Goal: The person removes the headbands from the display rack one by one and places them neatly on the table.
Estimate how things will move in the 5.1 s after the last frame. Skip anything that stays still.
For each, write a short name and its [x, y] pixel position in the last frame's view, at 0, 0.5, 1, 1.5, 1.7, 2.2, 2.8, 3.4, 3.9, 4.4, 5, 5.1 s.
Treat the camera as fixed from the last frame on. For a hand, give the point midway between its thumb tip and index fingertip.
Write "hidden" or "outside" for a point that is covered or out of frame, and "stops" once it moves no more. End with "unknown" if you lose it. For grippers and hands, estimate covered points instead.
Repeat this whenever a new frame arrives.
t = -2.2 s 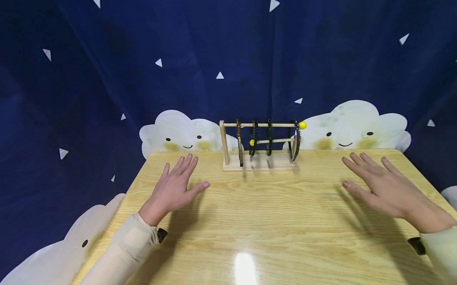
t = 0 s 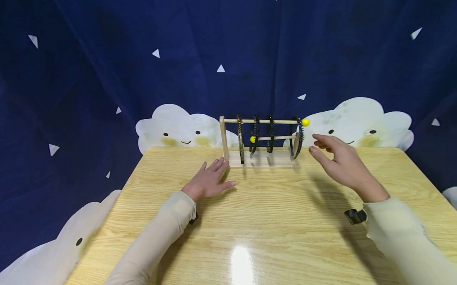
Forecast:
small black toothed headband: [298, 138] [298, 138] [298, 138] [297, 137] [297, 136] [296, 135] [295, 132] [297, 122] [300, 116] [304, 108] [308, 101] [309, 100]
right hand: [313, 141] [307, 136] [304, 132] [302, 133] [303, 133] [303, 133] [303, 131] [306, 123] [307, 117] [311, 111] [317, 105] [319, 105]

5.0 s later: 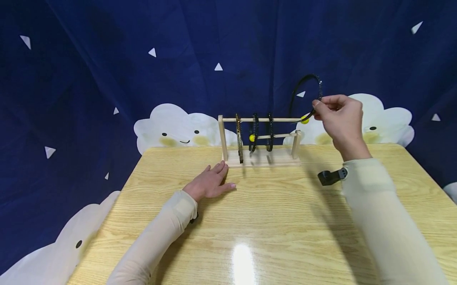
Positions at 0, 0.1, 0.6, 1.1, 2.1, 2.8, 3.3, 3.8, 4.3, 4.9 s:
small black toothed headband: [307, 99] [308, 98] [312, 97] [312, 107] [302, 139] [281, 164] [272, 171] [266, 178] [262, 181] [261, 184]
right hand: [317, 103] [319, 103] [326, 103] [330, 111] [323, 141] [302, 160] [292, 167] [285, 173] [282, 176] [280, 177]

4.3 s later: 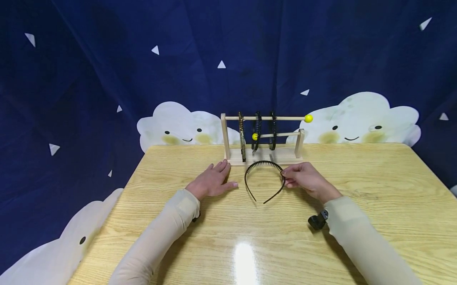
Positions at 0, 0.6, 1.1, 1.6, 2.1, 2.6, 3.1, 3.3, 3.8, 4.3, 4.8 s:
large black toothed headband: [273, 131] [273, 131] [273, 131] [273, 131] [273, 131] [273, 131] [273, 131] [274, 130] [274, 130] [275, 127] [276, 121]
right hand: [284, 175] [282, 176] [281, 178] [283, 174] [283, 163] [279, 149] [276, 141] [276, 140] [278, 139] [280, 136] [282, 129]

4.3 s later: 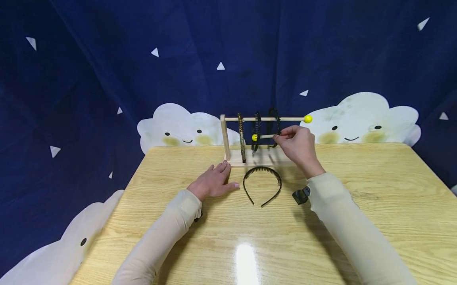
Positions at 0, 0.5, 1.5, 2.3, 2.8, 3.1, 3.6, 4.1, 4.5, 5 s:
large black toothed headband: [274, 127] [276, 122] [282, 112] [294, 100] [301, 106] [304, 112] [308, 126] [313, 138] [314, 150] [313, 162]
right hand: [279, 136] [282, 130] [291, 119] [303, 113] [316, 117] [321, 121] [329, 133] [335, 142] [338, 151] [336, 162]

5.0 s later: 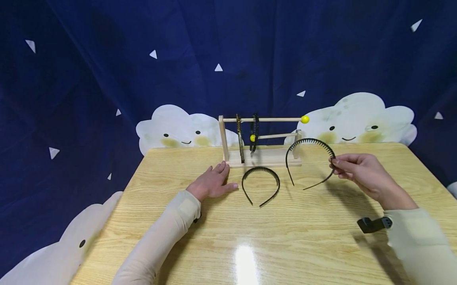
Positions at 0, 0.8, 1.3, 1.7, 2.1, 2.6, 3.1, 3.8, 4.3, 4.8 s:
large black toothed headband: [311, 162] [307, 173] [306, 179] [305, 182] [304, 184] [304, 185] [304, 185] [303, 186] stops
right hand: [333, 162] [327, 172] [325, 175] [324, 178] [323, 180] [321, 181] [321, 182] [321, 182] [324, 175] [319, 166]

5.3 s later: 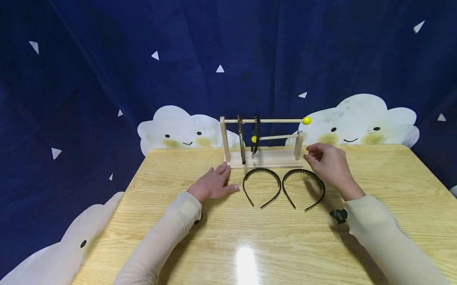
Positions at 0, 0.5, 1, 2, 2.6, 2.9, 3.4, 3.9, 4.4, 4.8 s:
black wavy headband: [256, 134] [256, 134] [256, 134] [256, 134] [256, 134] [256, 134] [258, 128] [256, 122] [259, 113] [262, 106]
right hand: [308, 153] [291, 139] [277, 132] [260, 121] [257, 123] [258, 120] [260, 112] [261, 105] [265, 95] [269, 90]

